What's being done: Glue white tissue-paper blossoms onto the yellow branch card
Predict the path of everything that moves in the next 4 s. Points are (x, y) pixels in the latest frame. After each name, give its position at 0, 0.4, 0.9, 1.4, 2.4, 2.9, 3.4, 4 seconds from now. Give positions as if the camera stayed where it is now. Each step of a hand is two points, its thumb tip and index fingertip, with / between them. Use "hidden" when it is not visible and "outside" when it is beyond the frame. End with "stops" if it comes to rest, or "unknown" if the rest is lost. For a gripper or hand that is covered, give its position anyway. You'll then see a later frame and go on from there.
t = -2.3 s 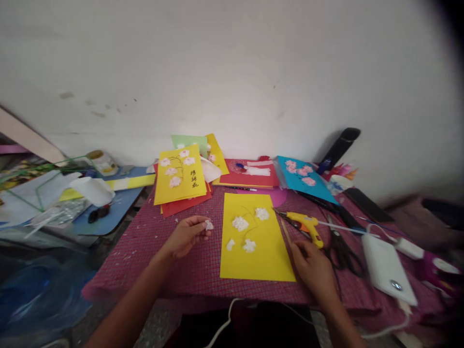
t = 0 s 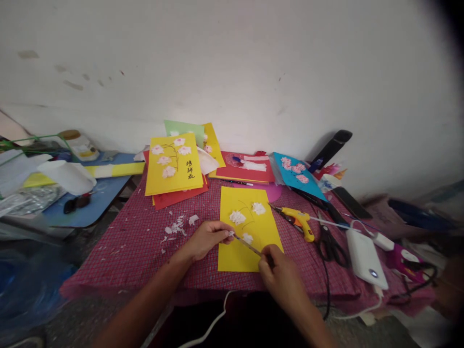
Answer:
thin wooden stick: (250, 247) (249, 250) (245, 255) (287, 233) (283, 232) (282, 233) (283, 232) (286, 231)
small white tissue scrap: (231, 233) (232, 237) (231, 243) (232, 230) (194, 219) (192, 222) (191, 223) hidden
left hand: (231, 234)/(233, 232) (233, 237)/(234, 237) (232, 243)/(233, 241) (229, 233)/(236, 230) (194, 218)/(196, 219) (192, 223)/(195, 219) (188, 222)/(193, 220) (199, 208)/(202, 201)
right hand: (263, 259)/(263, 260) (261, 260)/(259, 262) (260, 265)/(253, 267) (295, 242)/(290, 242) stops

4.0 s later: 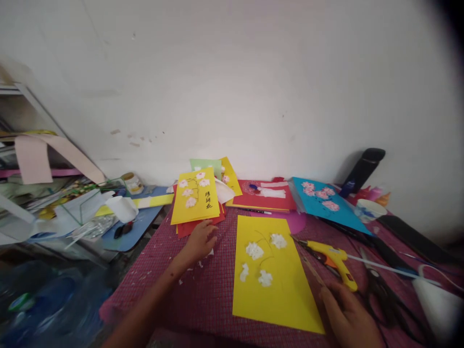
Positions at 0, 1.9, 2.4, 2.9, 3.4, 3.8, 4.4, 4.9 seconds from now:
thin wooden stick: (315, 273) (323, 284) stops
white tissue-paper strip: (274, 184) (274, 184) (257, 184) (220, 235) (228, 242) (229, 244) (231, 253) (235, 246)
left hand: (215, 237)/(218, 230) (227, 233)/(231, 233) (228, 231)/(235, 230) (225, 231)/(230, 222) (226, 235)/(234, 228) (235, 247)/(241, 251) (238, 268)/(238, 276) (232, 253)/(240, 256)

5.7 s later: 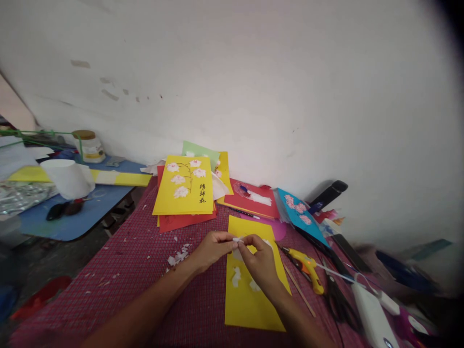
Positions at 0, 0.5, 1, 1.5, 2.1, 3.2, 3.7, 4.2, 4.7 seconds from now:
black-handled scissors: (339, 301) (339, 301) (339, 301) (339, 301) (339, 301) (333, 288) (354, 317) (313, 317) (267, 282)
white tissue-paper strip: (238, 241) (237, 241) (234, 243) (234, 246) (237, 250) (243, 260) (241, 260) (250, 238) (246, 226)
left hand: (238, 244)/(240, 245) (237, 241)/(239, 244) (233, 235)/(232, 237) (234, 234)/(233, 237) (237, 242)/(238, 240) (243, 253)/(238, 253) (242, 252)/(238, 251) (248, 235)/(241, 231) (244, 226)/(241, 225)
right hand: (241, 242)/(242, 248) (239, 242)/(243, 242) (234, 251)/(237, 262) (235, 257)/(235, 269) (237, 257)/(241, 266) (343, 302)/(344, 299) (374, 347)/(366, 333) outside/(311, 323) (294, 328)/(273, 288)

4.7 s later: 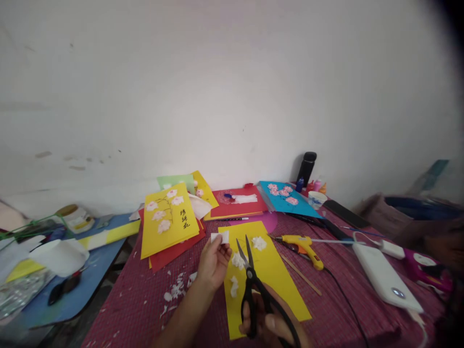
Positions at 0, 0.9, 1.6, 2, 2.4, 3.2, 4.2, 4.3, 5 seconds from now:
black-handled scissors: (253, 282) (238, 278) (232, 277) (232, 279) (256, 281) (279, 297) (275, 305) (275, 303) (273, 308)
white tissue-paper strip: (220, 237) (220, 240) (219, 240) (218, 241) (222, 242) (238, 264) (241, 280) (241, 280) (245, 288)
left hand: (221, 236)/(219, 237) (222, 238)/(221, 235) (223, 239)/(221, 238) (222, 238)/(219, 239) (222, 238)/(219, 239) (244, 258)/(243, 255) (248, 267)/(250, 271) (249, 269)/(250, 272) (251, 278)/(253, 283)
right hand: (268, 319)/(253, 287) (246, 306)/(237, 285) (235, 299)/(228, 285) (233, 302)/(228, 287) (263, 307)/(254, 283) (285, 317)/(277, 292) (294, 332)/(275, 304) (293, 333)/(275, 305) (291, 333)/(273, 311)

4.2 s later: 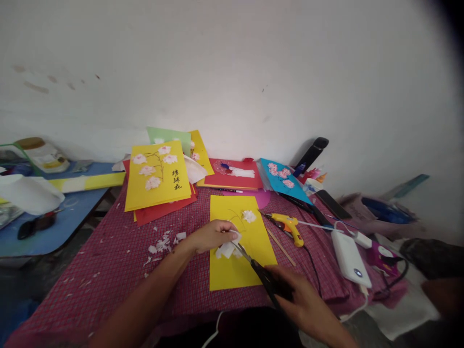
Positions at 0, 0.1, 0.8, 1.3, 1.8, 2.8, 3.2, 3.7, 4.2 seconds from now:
black-handled scissors: (260, 271) (260, 269) (257, 273) (258, 270) (260, 257) (263, 251) stops
white tissue-paper strip: (229, 246) (229, 245) (232, 253) (235, 249) (241, 238) (241, 235) stops
left hand: (239, 236)/(239, 239) (240, 237)/(239, 240) (241, 246)/(241, 250) (243, 244)/(243, 252) (245, 242)/(246, 220) (246, 238)/(240, 245) (246, 239)/(240, 244) stops
right hand: (272, 293)/(259, 269) (271, 294)/(258, 270) (270, 294)/(256, 274) (271, 294)/(260, 270) (272, 280)/(269, 256) (274, 272)/(270, 248) stops

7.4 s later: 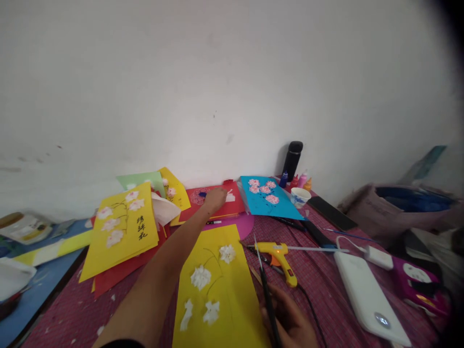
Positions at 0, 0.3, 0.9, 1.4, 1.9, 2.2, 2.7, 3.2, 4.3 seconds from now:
black-handled scissors: (265, 287) (265, 287) (265, 286) (265, 289) (269, 296) (265, 303) outside (256, 343) outside
white tissue-paper strip: (230, 197) (230, 197) (230, 198) (228, 185) (214, 190) (204, 230) (199, 275) (188, 291) (198, 312)
right hand: (266, 306)/(260, 285) (266, 307)/(260, 286) (265, 307)/(260, 285) (266, 308)/(259, 286) (265, 310)/(263, 286) (263, 319)/(264, 291) outside/(265, 323) outside/(267, 333) (176, 339)/(181, 340)

